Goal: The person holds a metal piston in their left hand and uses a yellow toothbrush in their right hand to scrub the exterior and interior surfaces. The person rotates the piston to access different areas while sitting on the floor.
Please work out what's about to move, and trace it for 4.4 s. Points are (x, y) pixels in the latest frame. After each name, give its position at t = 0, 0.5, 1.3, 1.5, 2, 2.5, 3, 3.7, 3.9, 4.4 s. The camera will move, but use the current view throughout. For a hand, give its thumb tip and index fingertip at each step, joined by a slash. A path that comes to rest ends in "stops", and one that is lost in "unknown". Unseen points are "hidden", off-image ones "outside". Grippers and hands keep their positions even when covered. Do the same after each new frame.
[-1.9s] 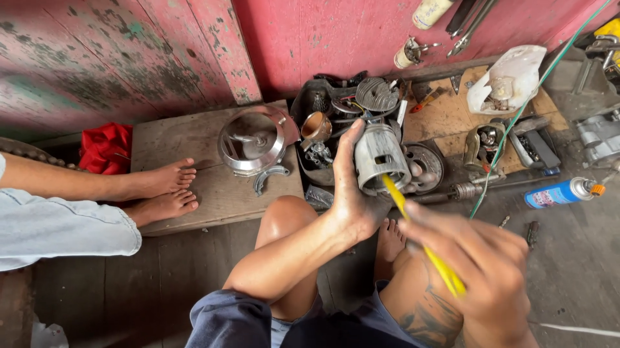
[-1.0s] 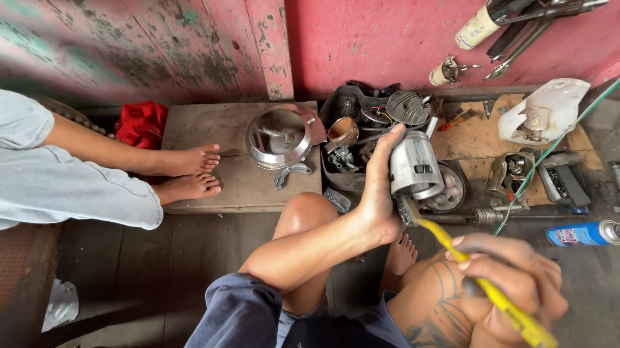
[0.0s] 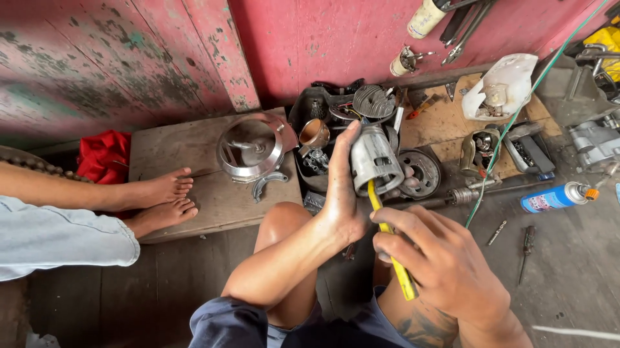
silver metal piston: (375, 160) (363, 151) (375, 160) (376, 159) (380, 165) (373, 160) (373, 161) (372, 163) (364, 159) (350, 153)
yellow toothbrush: (389, 238) (381, 226) (407, 235) (408, 225) (417, 226) (405, 221) (410, 240) (437, 208) (433, 222) (445, 213)
left hand: (354, 124)/(386, 146) (336, 117)/(373, 130) (354, 124)/(379, 140) (356, 125)/(383, 141) (361, 130)/(382, 147) (352, 126)/(379, 143) (348, 127)/(385, 144) (346, 127)/(388, 145) (336, 123)/(382, 142) (312, 126)/(361, 139)
right hand: (388, 245)/(384, 245) (379, 241)/(360, 224) (406, 235)/(386, 224) (396, 229)/(397, 214) (402, 224)/(396, 214) (392, 231)/(389, 210) (399, 250)/(397, 230) (438, 211)/(433, 196) (436, 226)/(435, 205) (461, 225)/(456, 211)

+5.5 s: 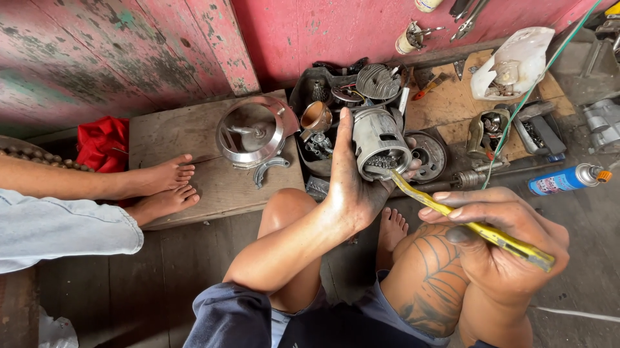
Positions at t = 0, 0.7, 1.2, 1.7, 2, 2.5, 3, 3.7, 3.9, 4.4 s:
silver metal piston: (380, 143) (385, 142) (388, 148) (376, 141) (367, 139) (382, 134) (386, 134) (403, 135) (402, 132) (392, 133)
yellow toothbrush: (454, 215) (470, 208) (476, 198) (456, 209) (459, 209) (468, 207) (430, 207) (479, 206) (468, 198) (459, 202)
left hand: (343, 110)/(395, 124) (352, 105)/(398, 117) (362, 108)/(401, 125) (344, 106)/(393, 120) (327, 110)/(369, 111) (339, 109)/(379, 106) (349, 111)/(374, 118) (366, 115)/(359, 126) (367, 112)/(378, 115) (367, 105)/(392, 103)
right hand: (450, 225)/(458, 219) (484, 212)/(475, 208) (490, 202)/(481, 199) (466, 218)/(463, 217) (471, 224)/(481, 213) (478, 216)/(486, 207) (425, 210)/(416, 198) (489, 219)/(491, 208) (469, 207)/(473, 197) (466, 203)/(463, 204)

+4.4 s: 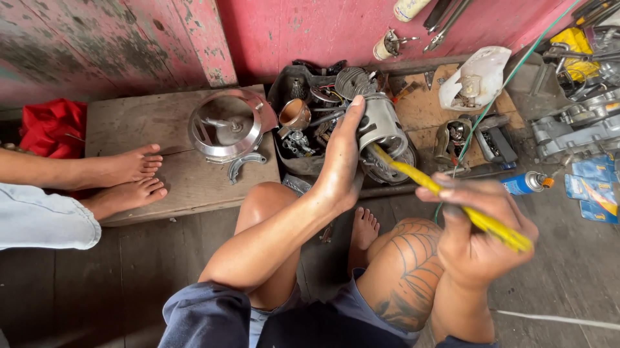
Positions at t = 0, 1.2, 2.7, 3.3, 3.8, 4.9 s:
silver metal piston: (380, 128) (381, 137) (385, 139) (398, 145) (407, 162) (377, 143)
yellow toothbrush: (446, 193) (423, 205) (464, 254) (460, 285) (399, 211) (397, 229)
left hand: (358, 98)/(380, 99) (354, 110)/(381, 115) (370, 118)/(414, 108) (359, 117)/(410, 120) (382, 130)/(400, 134) (347, 111)/(385, 127)
right hand: (453, 194)/(449, 196) (413, 205)/(405, 197) (460, 291)/(470, 286) (490, 324)/(499, 295) (386, 218)/(403, 214) (380, 242)/(381, 229)

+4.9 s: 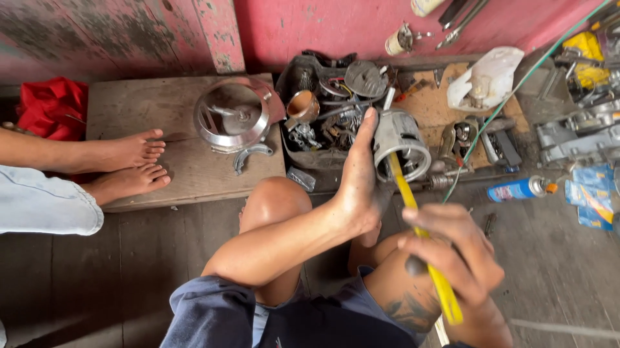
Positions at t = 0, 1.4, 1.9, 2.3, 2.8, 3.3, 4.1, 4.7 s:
silver metal piston: (400, 145) (393, 142) (394, 146) (394, 138) (406, 133) (389, 141) (396, 157) (394, 152)
yellow toothbrush: (421, 235) (431, 225) (424, 235) (429, 252) (488, 225) (463, 245) (448, 262) (444, 265)
left hand: (370, 111)/(409, 129) (362, 107)/(396, 117) (362, 107)/(392, 114) (363, 99)/(404, 119) (379, 101)/(411, 109) (365, 98)/(420, 121) (389, 112)/(422, 125) (383, 108)/(429, 131)
right hand: (403, 246)/(405, 234) (421, 239)/(417, 225) (411, 247)/(408, 230) (424, 288)/(419, 259) (499, 263)/(486, 235) (469, 292)/(459, 256) (428, 276)/(429, 252) (437, 291)/(429, 265)

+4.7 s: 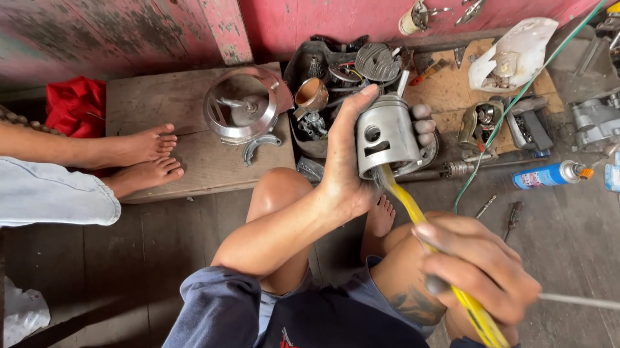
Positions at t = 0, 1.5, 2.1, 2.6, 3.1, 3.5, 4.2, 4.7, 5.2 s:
silver metal piston: (387, 136) (393, 143) (397, 142) (396, 139) (411, 153) (410, 146) stops
yellow toothbrush: (438, 257) (487, 259) (448, 254) (471, 238) (486, 227) (487, 224) (488, 212) stops
left hand: (373, 88)/(425, 111) (385, 91)/(425, 116) (391, 92)/(429, 122) (379, 84)/(404, 107) (400, 98)/(408, 129) (395, 92)/(404, 125) stops
right hand: (428, 284)/(423, 256) (496, 309)/(482, 277) (441, 283)/(434, 256) (462, 251)/(459, 233) (480, 228)/(484, 215) (482, 226)/(482, 213) (484, 210)/(489, 200) (477, 199)/(483, 193) (480, 202)/(496, 197)

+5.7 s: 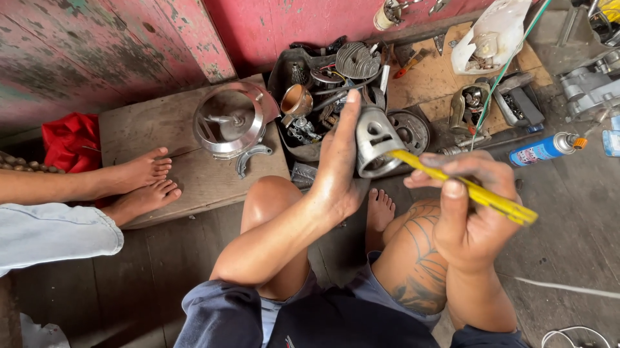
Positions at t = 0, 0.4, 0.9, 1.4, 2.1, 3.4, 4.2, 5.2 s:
yellow toothbrush: (457, 184) (429, 202) (441, 211) (438, 215) (439, 206) (456, 194) (452, 185) (452, 196)
right hand: (455, 181)/(453, 168) (426, 206)/(418, 196) (445, 213)/(432, 198) (438, 210)/(429, 205) (435, 203)/(454, 198) (453, 187)/(460, 177) (451, 178)/(449, 174) (449, 188)/(442, 186)

